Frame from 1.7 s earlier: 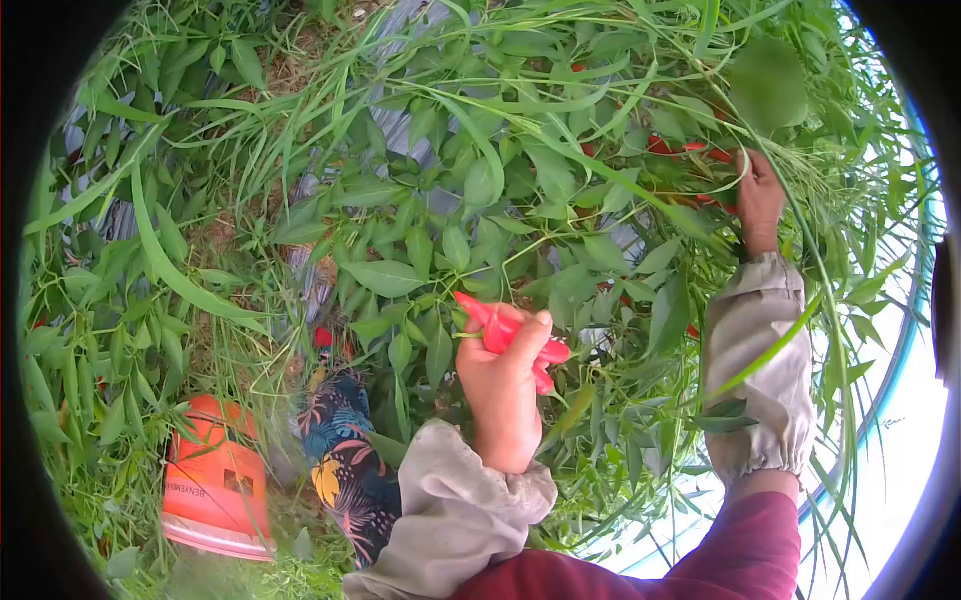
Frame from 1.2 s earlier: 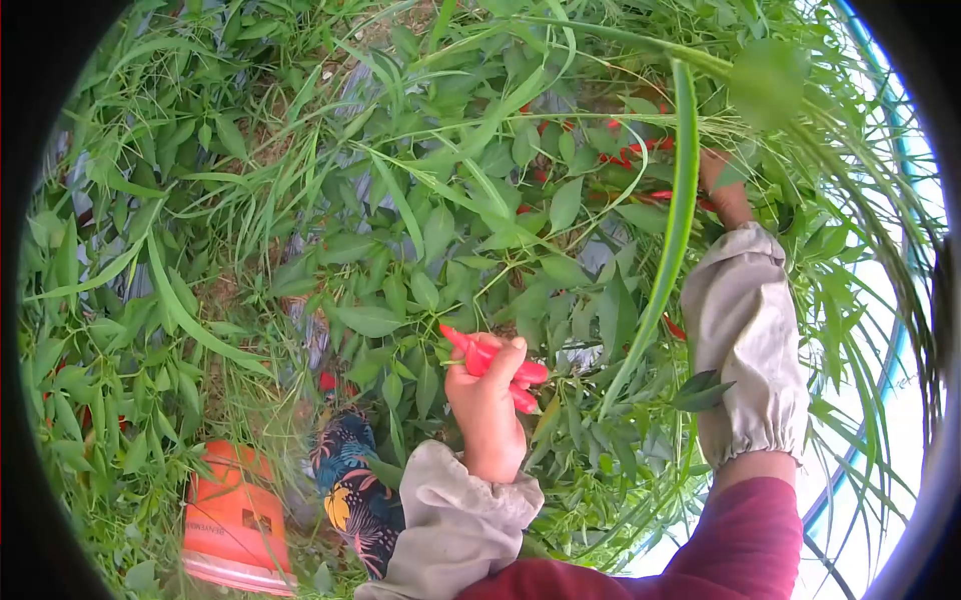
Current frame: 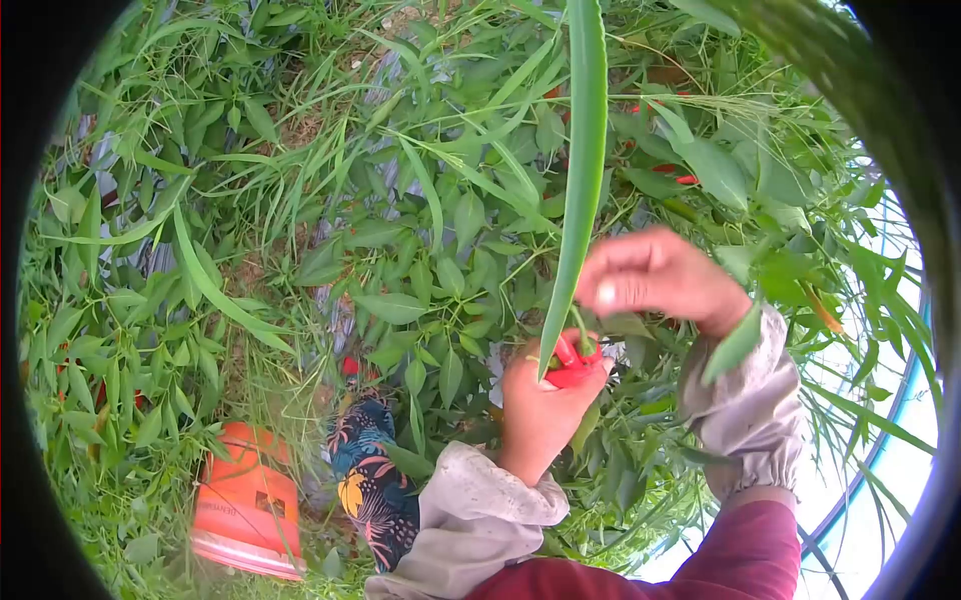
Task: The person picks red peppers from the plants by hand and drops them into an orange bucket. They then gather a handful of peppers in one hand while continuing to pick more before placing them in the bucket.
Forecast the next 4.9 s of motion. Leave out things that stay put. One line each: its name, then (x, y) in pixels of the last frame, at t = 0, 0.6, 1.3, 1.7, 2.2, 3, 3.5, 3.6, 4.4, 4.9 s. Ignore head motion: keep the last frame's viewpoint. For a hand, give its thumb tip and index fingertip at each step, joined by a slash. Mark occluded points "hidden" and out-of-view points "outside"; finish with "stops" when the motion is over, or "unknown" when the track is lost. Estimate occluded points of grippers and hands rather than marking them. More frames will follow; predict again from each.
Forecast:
bunch of red peppers: (571, 360) (540, 331) (547, 331) (551, 337) (551, 340) (556, 344) (550, 343) (550, 342) (557, 344) (558, 369)
red pepper with a leaf: hidden (674, 112) (675, 115) (676, 122) (672, 105) (660, 91) hidden hidden hidden (593, 289)
left hand: (599, 362)/(587, 336) (581, 330)/(561, 320) (587, 330)/(568, 319) (589, 337)/(571, 325) (590, 340)/(572, 328) (593, 344)/(574, 333) (587, 344)/(567, 330) (586, 344)/(566, 331) (594, 347)/(575, 333) (583, 358)/(574, 344)
right hand: (600, 293)/(579, 279) (713, 105)/(713, 107) (715, 114)/(712, 107) (712, 108)/(708, 100) (713, 111)/(708, 104) (726, 119)/(720, 96) (749, 136)/(741, 131) (745, 136)/(737, 133) (741, 141)/(735, 137) (670, 303)/(669, 314)

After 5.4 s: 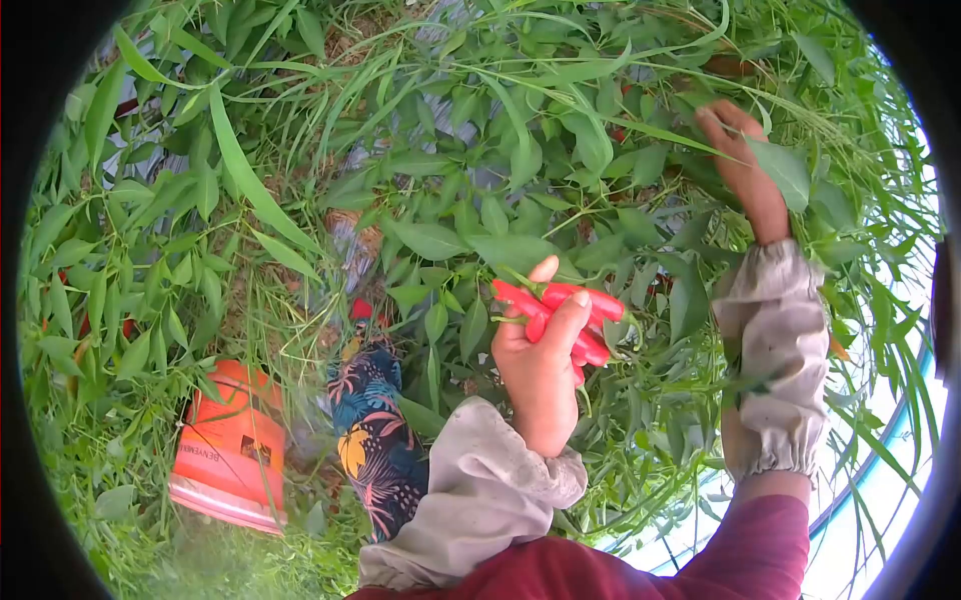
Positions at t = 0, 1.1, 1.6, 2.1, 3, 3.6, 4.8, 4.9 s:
bunch of red peppers: (559, 318) (597, 309) (593, 308) (598, 311) (573, 304) (587, 294) (598, 298) (611, 298)
left hand: (574, 297)/(558, 274) (625, 317)/(613, 283) (627, 312)/(613, 289) (632, 309)/(617, 294) (615, 283)/(590, 275) (625, 276)/(603, 276) (641, 293)/(626, 272) (641, 288)/(628, 269)
right hand: (701, 114)/(704, 120) (690, 134)/(702, 125) (715, 124)/(719, 106) (725, 112)/(718, 108) (692, 151)/(687, 160) (712, 115)/(712, 111) (702, 102)/(693, 101) (701, 73)/(695, 72)

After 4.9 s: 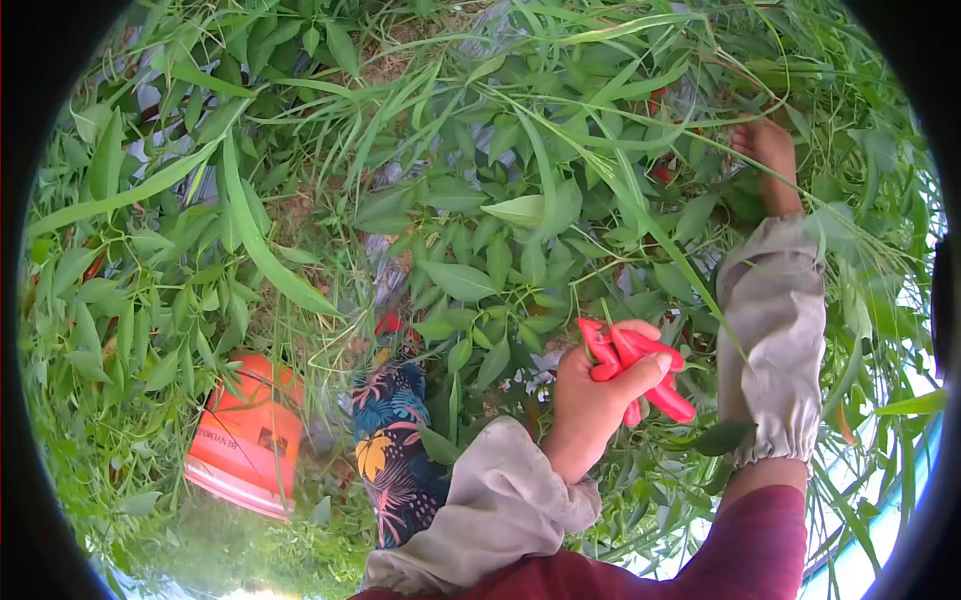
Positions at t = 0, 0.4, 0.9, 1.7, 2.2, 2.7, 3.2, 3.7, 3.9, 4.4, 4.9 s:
bunch of red peppers: (631, 360) (623, 344) (628, 354) (654, 378) (643, 346) (636, 337) (630, 345) (585, 358) (570, 409) outside (232, 492)
red pepper: hidden (691, 131) (746, 118) hidden hidden hidden hidden hidden hidden hidden hidden
long red pepper: hidden hidden hidden hidden hidden hidden outside (680, 247) (611, 354) hidden hidden
left hand: (660, 356)/(651, 332) (649, 337)/(640, 314) (660, 343)/(646, 320) (692, 403)/(687, 370) (688, 355)/(675, 331) (684, 343)/(667, 320) (674, 348)/(658, 325) (621, 351)/(608, 325) (593, 400)/(597, 360) outside/(317, 571) (234, 482)/(226, 476)
right hand: (746, 116)/(740, 114) (713, 127)/(705, 123) (773, 117)/(772, 126) (695, 155)/(690, 165) (673, 62)/(669, 48) (669, 83)/(663, 65) (682, 14)/(691, 19) (708, 297)/(719, 289) (634, 410)/(653, 403) outside (526, 560)/(521, 555)

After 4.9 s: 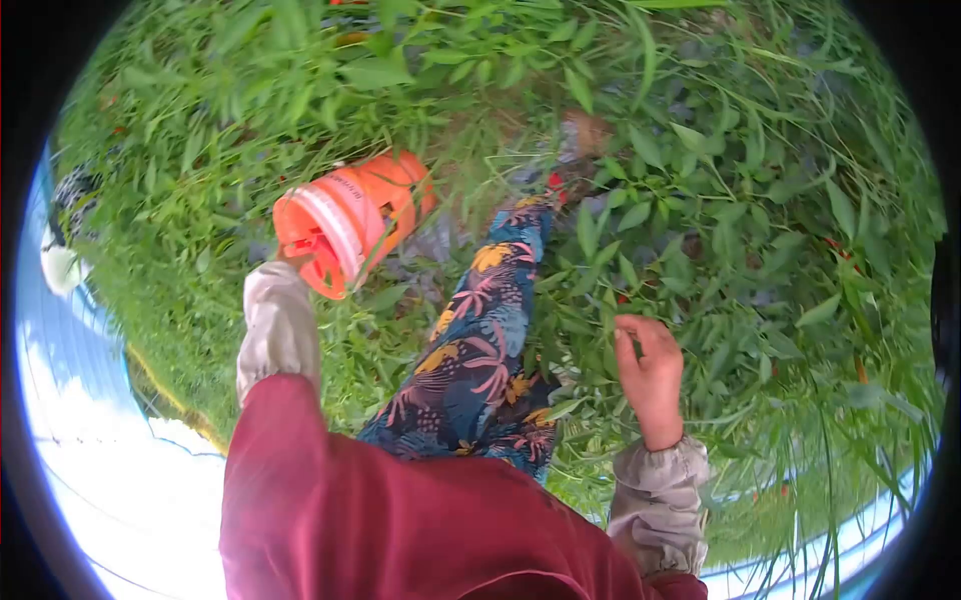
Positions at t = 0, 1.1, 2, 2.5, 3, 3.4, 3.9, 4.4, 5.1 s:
slender red pepper: hidden (841, 259) (841, 259) (803, 258) (751, 257) (699, 257) (666, 247) (669, 249) (682, 249)
left hand: (318, 237)/(312, 231) (656, 261)/(659, 252) (657, 255)/(661, 248) (657, 255)/(660, 247) (675, 236)/(675, 226) (691, 236)/(694, 235) (676, 217)/(682, 217) (682, 220)/(688, 220) (697, 237)/(704, 228)
right hand: (621, 334)/(624, 321) (880, 284)/(879, 280) (864, 289)/(866, 293) (871, 279)/(872, 281) (874, 290)/(876, 287) (711, 300)/(711, 290) (824, 258)/(822, 252) (850, 241)/(849, 239) (781, 292)/(782, 290)

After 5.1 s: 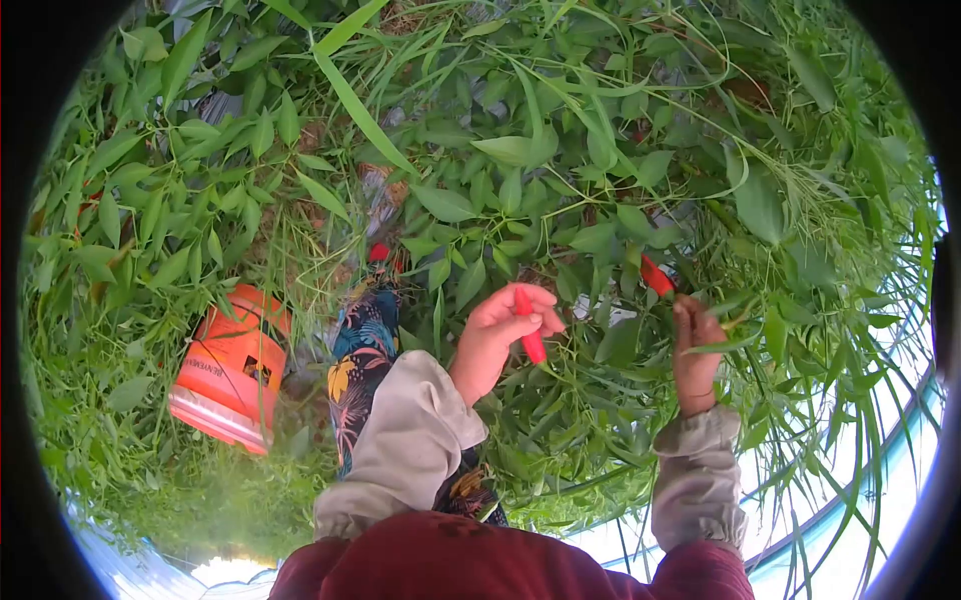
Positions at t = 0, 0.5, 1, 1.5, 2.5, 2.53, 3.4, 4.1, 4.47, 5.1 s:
red pepper: hidden hidden (637, 140) (543, 271) hidden hidden hidden hidden hidden hidden
small bunch of red peppers: hidden (519, 297) (509, 297) (497, 315) (495, 313) (495, 313) (505, 310) (500, 325) (500, 346) (504, 367)
left hand: (540, 323)/(548, 298) (547, 305)/(550, 297) (538, 289)/(537, 280) (534, 314)/(529, 287) (514, 301)/(510, 289) (515, 301)/(511, 288) (522, 298)/(519, 287) (516, 314)/(512, 306) (515, 335)/(510, 324) (518, 350)/(515, 343)
right hand: (681, 305)/(683, 300) (669, 157)/(661, 154) (653, 137)/(652, 141) (529, 317)/(530, 300) (626, 133)/(641, 117) (632, 127)/(646, 116) (680, 130)/(675, 124) (647, 182)/(652, 171) (606, 224)/(619, 203) (638, 291)/(642, 281)

